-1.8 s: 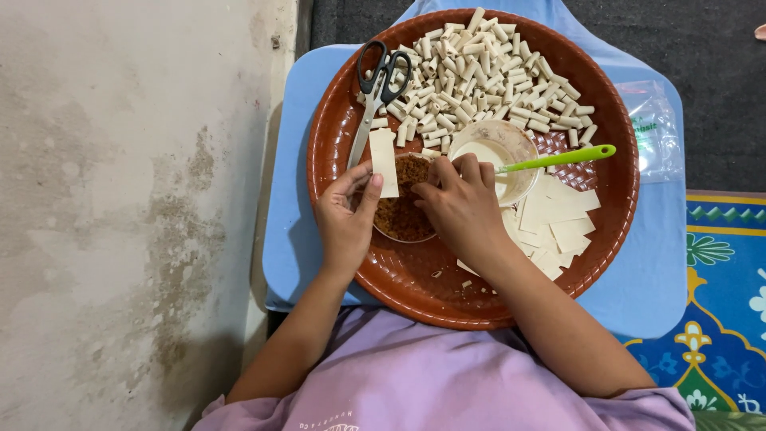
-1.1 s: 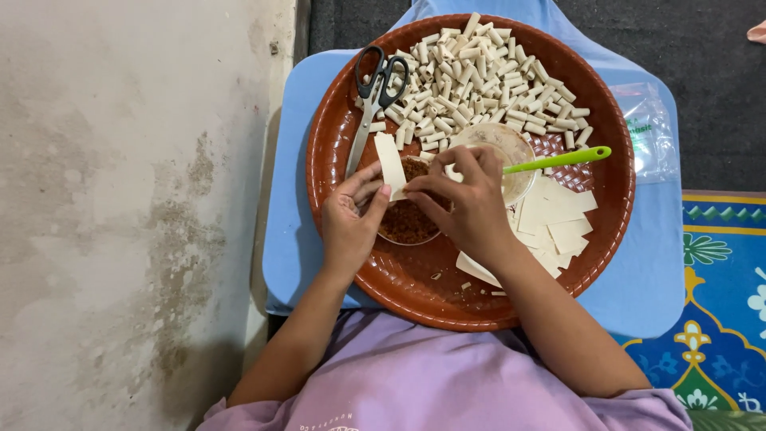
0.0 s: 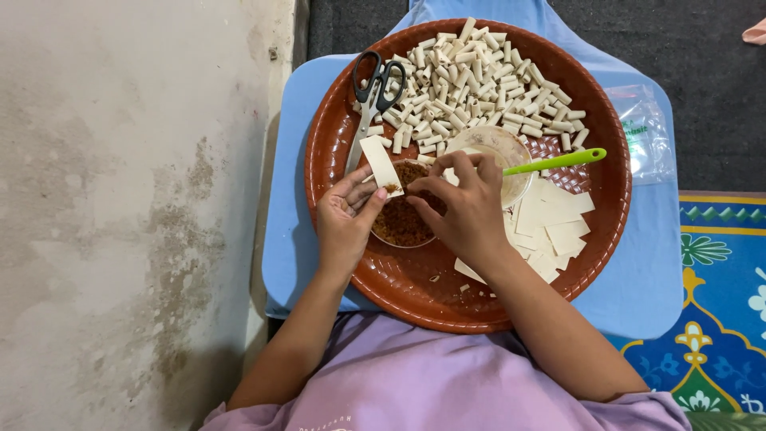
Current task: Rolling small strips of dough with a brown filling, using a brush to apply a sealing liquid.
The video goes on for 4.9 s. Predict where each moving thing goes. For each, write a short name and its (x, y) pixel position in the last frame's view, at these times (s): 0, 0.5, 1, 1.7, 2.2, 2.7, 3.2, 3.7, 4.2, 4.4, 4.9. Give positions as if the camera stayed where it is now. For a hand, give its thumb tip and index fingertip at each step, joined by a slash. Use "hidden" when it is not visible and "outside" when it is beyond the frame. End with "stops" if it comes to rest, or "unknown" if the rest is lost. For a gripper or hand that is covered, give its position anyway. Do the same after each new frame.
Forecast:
small pale dough strip: (382, 166) (387, 169) (397, 171) (402, 171) (399, 171) (400, 180) (402, 184) (404, 180) (404, 183) (405, 182) (405, 177)
left hand: (384, 191)/(371, 165) (386, 194)/(378, 168) (392, 197)/(386, 172) (399, 191)/(396, 182) (400, 195)/(400, 180) (400, 194)/(398, 183) (393, 192)/(389, 184) (401, 194)/(398, 186) (394, 191)/(393, 183) (392, 190)/(395, 181) (396, 196)/(401, 179)
right hand: (413, 197)/(416, 189) (401, 194)/(402, 198) (402, 195)/(410, 194) (415, 187)/(415, 195) (412, 191)/(410, 191) (412, 193)/(415, 188) (414, 199)/(411, 199) (419, 188)/(417, 194) (415, 192)/(418, 203) (415, 190)/(418, 203) (415, 194)/(411, 195)

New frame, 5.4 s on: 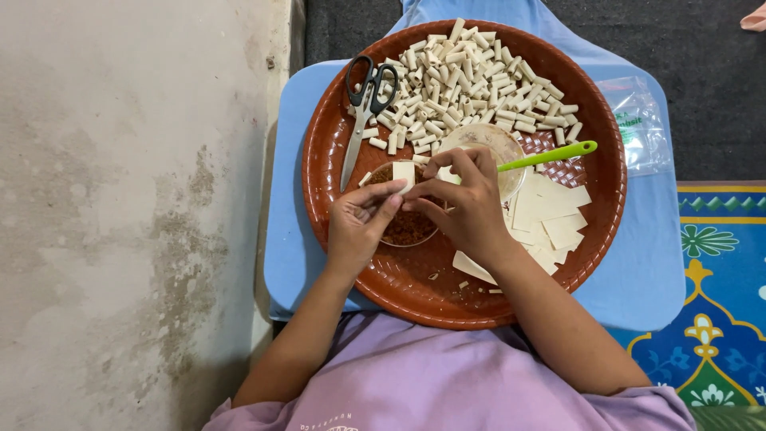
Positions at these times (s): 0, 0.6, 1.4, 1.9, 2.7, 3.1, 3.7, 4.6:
small pale dough strip: (403, 178) (396, 178) (398, 181) (398, 184) (402, 186) (401, 184) (408, 190) (421, 206)
left hand: (402, 198)/(403, 182) (395, 195)/(394, 182) (394, 195)/(394, 183) (396, 198)/(395, 183) (391, 193)/(396, 185) (394, 193)/(395, 179) (398, 199)/(386, 168) (413, 215)/(358, 154)
right hand: (407, 197)/(413, 193) (411, 198)/(409, 194) (422, 192)/(412, 198) (417, 188)/(416, 194) (411, 197)/(411, 195) (411, 197)/(410, 193) (411, 199)/(417, 196) (406, 235)/(404, 159)

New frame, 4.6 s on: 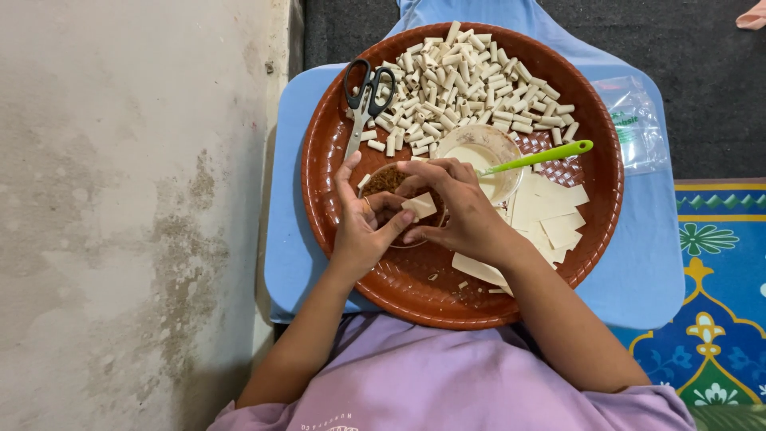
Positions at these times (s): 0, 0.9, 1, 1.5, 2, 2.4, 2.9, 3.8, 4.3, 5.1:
small pale dough strip: (419, 206) (400, 185) (400, 185) (401, 185) (400, 184) (397, 184) (391, 191) (402, 200) (413, 175) (412, 162)
left hand: (412, 216)/(355, 155) (393, 198)/(329, 155) (394, 198)/(331, 155) (395, 198)/(335, 154) (389, 195)/(329, 154) (387, 195)/(329, 154) (388, 198)/(358, 166) (407, 207)/(352, 161) (405, 185)/(362, 163) (410, 169)/(400, 159)
right hand: (405, 235)/(401, 160) (428, 205)/(419, 155) (428, 205)/(414, 157) (435, 198)/(420, 155) (439, 206)/(415, 163) (433, 205)/(412, 169) (405, 199)/(407, 198) (399, 209)/(400, 187) (534, 142)/(568, 118) (570, 129)/(551, 136)

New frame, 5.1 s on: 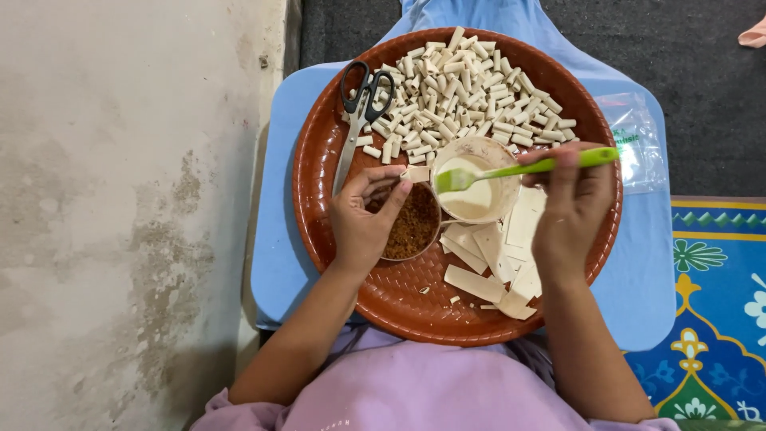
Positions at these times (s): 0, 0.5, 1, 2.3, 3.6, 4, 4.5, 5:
small pale dough strip: (414, 175) (416, 175) (427, 179) (430, 190) (435, 196) (433, 193) (431, 193) (437, 214)
green silicone brush: (527, 169) (515, 185) (539, 182) (556, 179) (534, 171) stops
left hand: (412, 182)/(402, 172) (412, 180)/(404, 168) (424, 184)/(417, 172) (421, 197)/(416, 181) (438, 209)/(433, 194) (430, 198)/(429, 194) (438, 202)/(431, 190) (443, 220)/(435, 214)
right hand: (574, 150)/(554, 155) (553, 159)/(549, 178) (627, 168)/(596, 178) (633, 165)/(612, 174) (449, 194)/(450, 201) (445, 197)/(449, 202) (446, 193)/(451, 199) (429, 229)/(428, 196)

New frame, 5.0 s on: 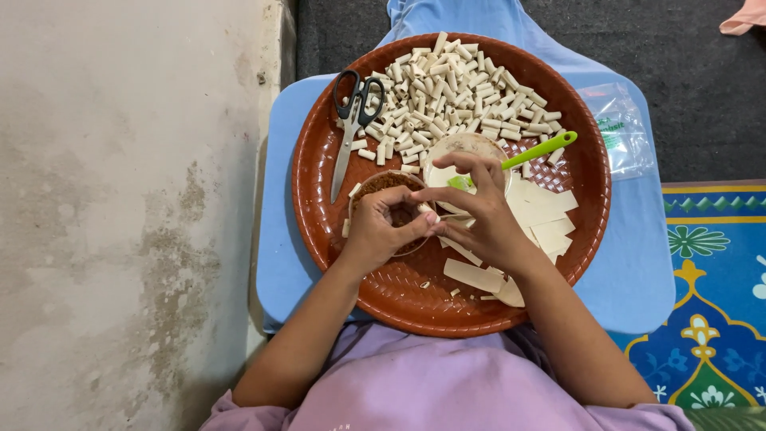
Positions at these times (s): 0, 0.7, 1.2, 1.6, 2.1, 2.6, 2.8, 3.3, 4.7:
small pale dough strip: (426, 211) (430, 210) (431, 209) (431, 211) (434, 208) (557, 116) hidden hidden hidden
left hand: (432, 216)/(425, 211) (438, 215)/(433, 214) (439, 222)/(433, 222) (437, 218)/(429, 220) (441, 224)/(436, 215) (434, 218)/(436, 201) (434, 219)/(434, 205) (443, 225)/(439, 218) (365, 185)/(371, 202)
right hand: (419, 225)/(415, 193) (422, 224)/(426, 196) (423, 221)/(426, 196) (422, 218)/(424, 200) (429, 209)/(430, 195) (528, 125)/(565, 104) (539, 101)/(601, 60) (513, 216)/(528, 187) (408, 214)/(406, 196)

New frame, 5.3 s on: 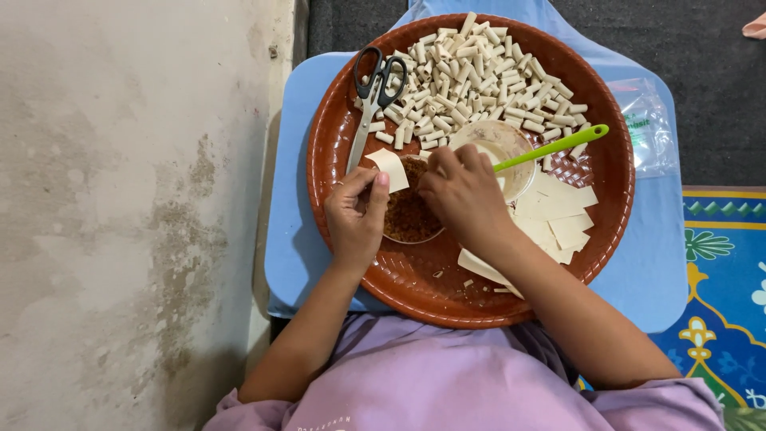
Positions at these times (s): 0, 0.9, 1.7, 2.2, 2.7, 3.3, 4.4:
small pale dough strip: (389, 169) (410, 172) (406, 170) (411, 171) (413, 172) (413, 172) (410, 166)
left hand: (383, 173)/(393, 187) (413, 185)/(414, 182) (414, 185)/(411, 182) (415, 187)/(412, 182) (419, 192)/(413, 183) (413, 186)/(408, 174) (415, 186)/(412, 173)
right hand: (422, 189)/(431, 186) (428, 186)/(432, 180) (427, 191)/(427, 179) (430, 183)/(429, 186) (434, 181)/(437, 182) (442, 182)/(438, 175) (433, 182)/(430, 181)

